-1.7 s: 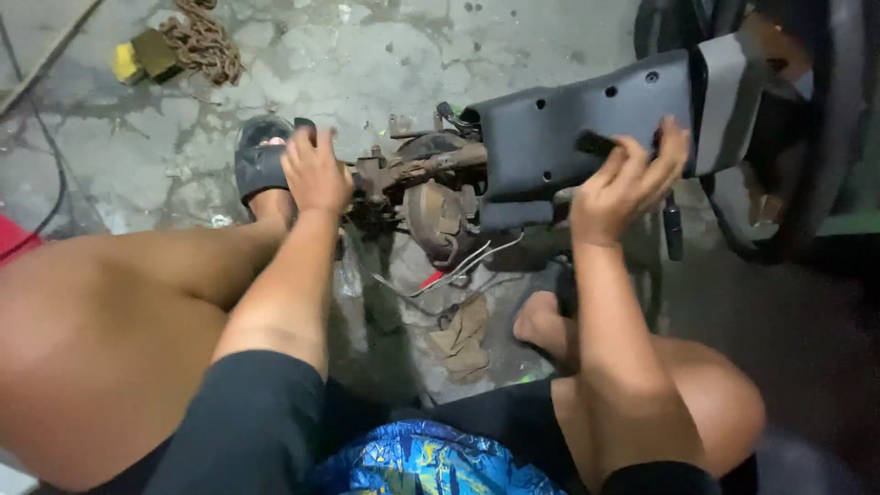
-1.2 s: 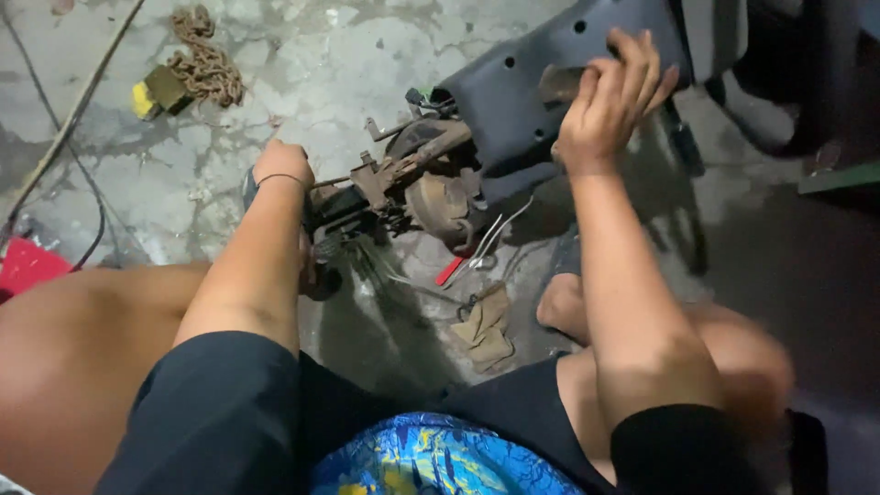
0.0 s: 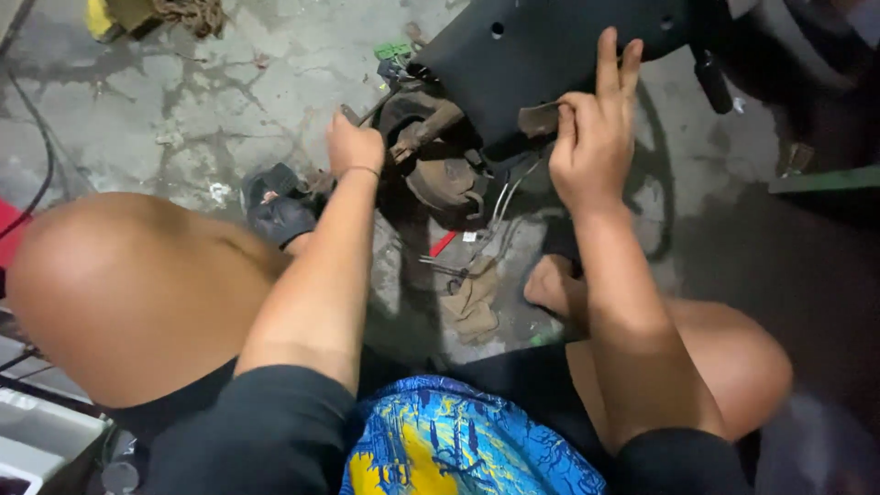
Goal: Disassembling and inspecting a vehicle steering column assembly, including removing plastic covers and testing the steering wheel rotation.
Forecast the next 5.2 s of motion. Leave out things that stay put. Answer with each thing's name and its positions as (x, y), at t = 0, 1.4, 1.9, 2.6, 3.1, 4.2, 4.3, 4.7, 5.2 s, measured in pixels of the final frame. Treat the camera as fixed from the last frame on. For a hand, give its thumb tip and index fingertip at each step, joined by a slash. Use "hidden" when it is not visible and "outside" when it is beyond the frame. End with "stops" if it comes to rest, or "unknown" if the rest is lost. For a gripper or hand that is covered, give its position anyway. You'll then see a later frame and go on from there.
brown sandpaper piece: (539, 120) (454, 251) (496, 236) (464, 235) (462, 223) (469, 224) (469, 222) (467, 220) (448, 227)
brown sandpaper piece: (444, 177) (445, 172) (438, 222) hidden hidden (428, 237) (429, 234) (430, 232) hidden
left hand: (360, 133)/(352, 117) (446, 180)/(442, 181) (406, 230)/(417, 227) (421, 228)/(428, 207) (456, 240)/(429, 187) (453, 238)/(437, 214) (453, 236)/(439, 212) (446, 227)/(438, 214) (457, 236)/(445, 229)
right hand: (566, 97)/(553, 106) (461, 237)/(457, 234) (515, 225)/(503, 201) (491, 225)/(494, 211) (488, 229)/(486, 221) (455, 248)/(461, 224) (458, 244)/(463, 223) (458, 233)/(460, 218) (449, 220)/(450, 194)

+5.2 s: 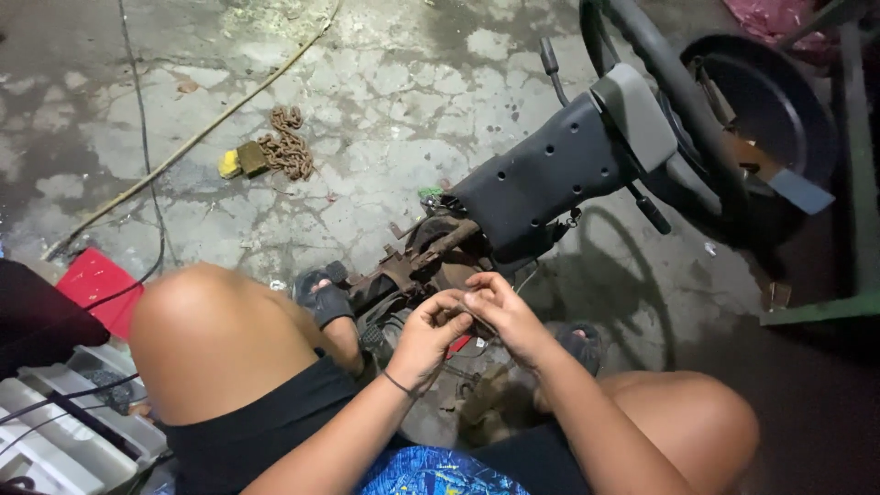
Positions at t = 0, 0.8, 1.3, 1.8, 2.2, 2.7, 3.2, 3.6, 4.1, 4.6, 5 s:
brown sandpaper piece: (467, 305) (462, 314) (467, 314) (454, 329) (432, 338) (461, 323) (473, 339) (472, 325) (454, 330) (459, 283) (458, 279)
red-handled scraper: (459, 342) (459, 342) (459, 342) (459, 342) (459, 342) (453, 328) (447, 313) (442, 301) (439, 348) (440, 354) (424, 327)
left hand: (474, 309)/(465, 305) (448, 296)/(443, 293) (454, 301)/(450, 300) (439, 318)/(436, 318) (436, 323)/(435, 325) (448, 310)/(446, 321) (461, 324)/(458, 323) (459, 310)/(461, 315) (444, 318)/(439, 316) (432, 326)/(437, 320) (416, 324)/(417, 307)
right hand: (468, 300)/(469, 284) (466, 309)/(467, 291) (475, 301)/(480, 304) (520, 366)/(521, 371) (486, 348)/(494, 350) (470, 346)/(471, 358) (565, 345)/(571, 354) (477, 345)/(478, 328) (456, 313)/(458, 307) (437, 310)/(453, 275) (431, 306)/(452, 273)

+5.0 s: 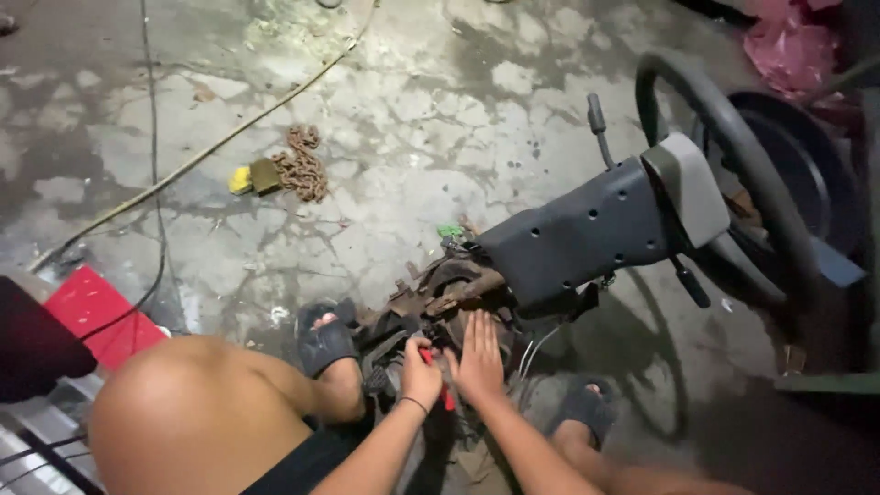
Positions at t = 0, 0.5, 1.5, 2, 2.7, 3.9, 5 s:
red-handled scraper: (432, 366) (420, 327) (418, 309) (420, 320) (428, 327) (428, 307) (431, 322)
left hand: (426, 367)/(429, 349) (425, 334)/(425, 323) (409, 351)/(410, 316) (410, 362)/(411, 318) (414, 362)/(425, 315) (419, 355)/(418, 311) (427, 362)/(423, 324)

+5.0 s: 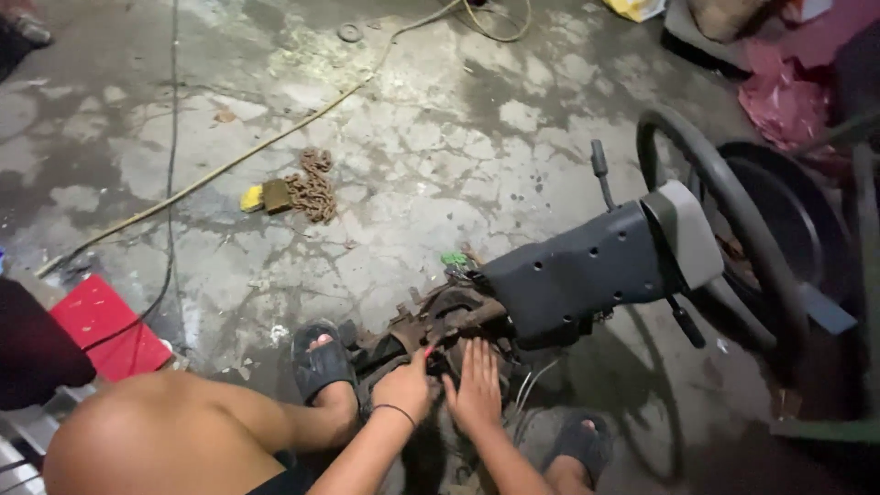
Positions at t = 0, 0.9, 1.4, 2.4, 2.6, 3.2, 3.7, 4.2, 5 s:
red-handled scraper: (429, 351) (428, 348) (426, 374) (427, 341) (424, 364) (423, 366) (425, 356) (428, 352) (426, 374)
left hand: (424, 391)/(422, 352) (425, 386)/(418, 369) (419, 394)/(416, 389) (414, 377)/(417, 364) (413, 388)/(414, 384) (420, 388)/(419, 376) (420, 388)/(418, 368) (424, 389)/(421, 350) (427, 392)/(425, 391)

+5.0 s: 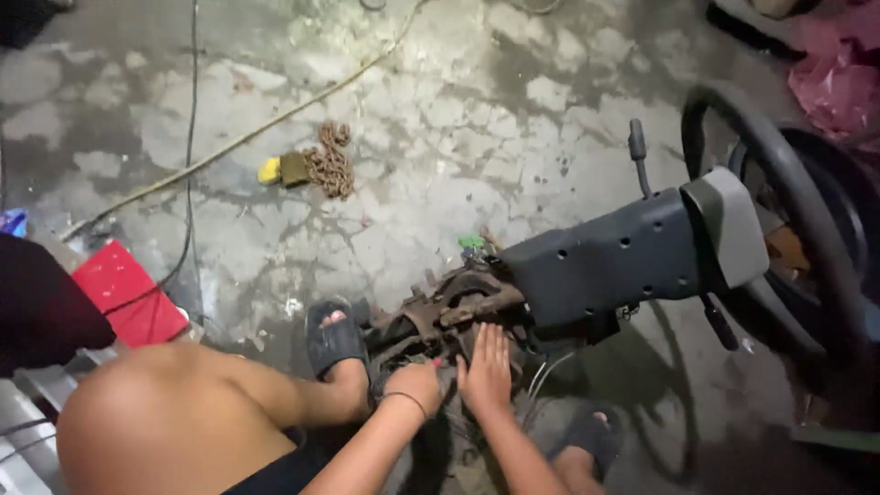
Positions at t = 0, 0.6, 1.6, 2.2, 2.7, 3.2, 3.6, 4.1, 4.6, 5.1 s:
red-handled scraper: (439, 363) (446, 327) (446, 328) (441, 367) (447, 350) (451, 314) (462, 326) (461, 318) (459, 376) (451, 348)
left hand: (440, 381)/(437, 380) (434, 368)/(436, 332) (432, 368)/(437, 339) (426, 375)/(432, 357) (439, 371)/(438, 353) (452, 364)/(444, 316) (451, 369)/(458, 325) (451, 361)/(457, 320) (450, 381)/(454, 376) (434, 380)/(443, 352)

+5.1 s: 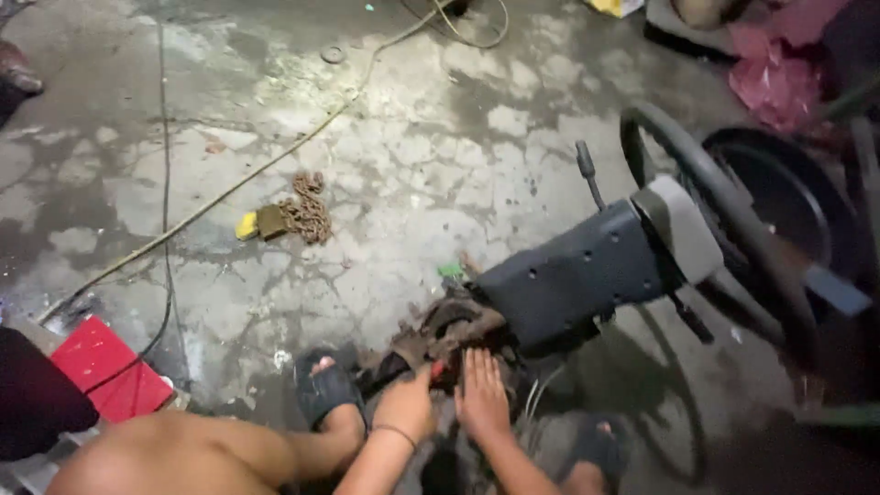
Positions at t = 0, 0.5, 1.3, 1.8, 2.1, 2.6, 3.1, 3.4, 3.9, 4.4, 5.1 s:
brown sandpaper piece: (479, 369) (480, 371) (476, 457) (453, 453) (440, 451) (429, 447) (425, 452) (424, 450) (418, 449) (420, 447) (424, 438)
red-handled scraper: (437, 368) (433, 352) (475, 419) (482, 445) (508, 422) (522, 386) (493, 389) (491, 383) (489, 366) (478, 365) (490, 376)
left hand: (423, 403)/(430, 374) (426, 380)/(427, 350) (457, 437)/(469, 464) (473, 452)/(454, 478) (458, 455)/(437, 477) (442, 455)/(426, 467) (438, 457)/(424, 469) (439, 456)/(422, 472) (435, 453)/(415, 469) (438, 451)/(431, 462) (432, 443)/(434, 441)
right hand: (459, 393)/(469, 352) (478, 406)/(472, 373) (477, 456)/(489, 431) (487, 448)/(485, 430) (492, 404)/(494, 390) (501, 380)/(501, 372) (479, 379)/(478, 366) (473, 375)/(470, 360) (477, 366)/(468, 360) (463, 361)/(461, 356) (476, 373)/(475, 367)

